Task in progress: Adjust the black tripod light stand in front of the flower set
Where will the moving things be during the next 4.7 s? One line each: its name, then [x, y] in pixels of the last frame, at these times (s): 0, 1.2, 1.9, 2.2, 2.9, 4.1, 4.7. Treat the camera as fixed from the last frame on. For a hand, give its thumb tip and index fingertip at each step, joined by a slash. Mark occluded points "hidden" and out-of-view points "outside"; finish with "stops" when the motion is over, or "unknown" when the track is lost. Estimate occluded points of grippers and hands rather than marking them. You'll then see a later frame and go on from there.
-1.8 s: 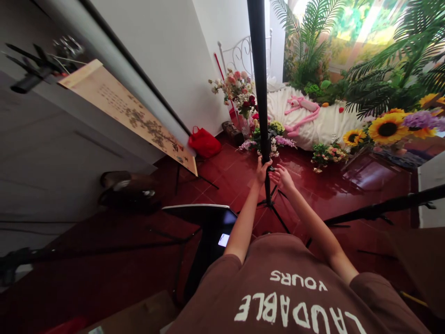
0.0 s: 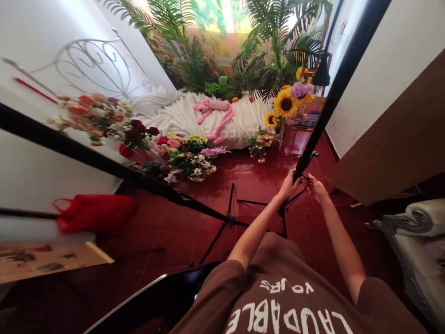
black tripod light stand: [156, 187] [156, 187] [156, 187] [156, 187] [156, 187] [145, 177] [147, 178]
black tripod light stand: [307, 153] [316, 138] [314, 140] [313, 141] [290, 179] stops
left hand: [302, 177]/[299, 170] [312, 154]/[308, 146] [313, 153]/[311, 150] [309, 169]/[306, 165] [283, 190]/[285, 191] [161, 196]/[172, 189] [162, 197]/[172, 192]
right hand: [308, 173]/[305, 181] [310, 179]/[309, 175] [308, 177]/[305, 173] [309, 176]/[308, 171] [299, 189]/[300, 186] [200, 203]/[196, 208] [186, 206]/[193, 204]

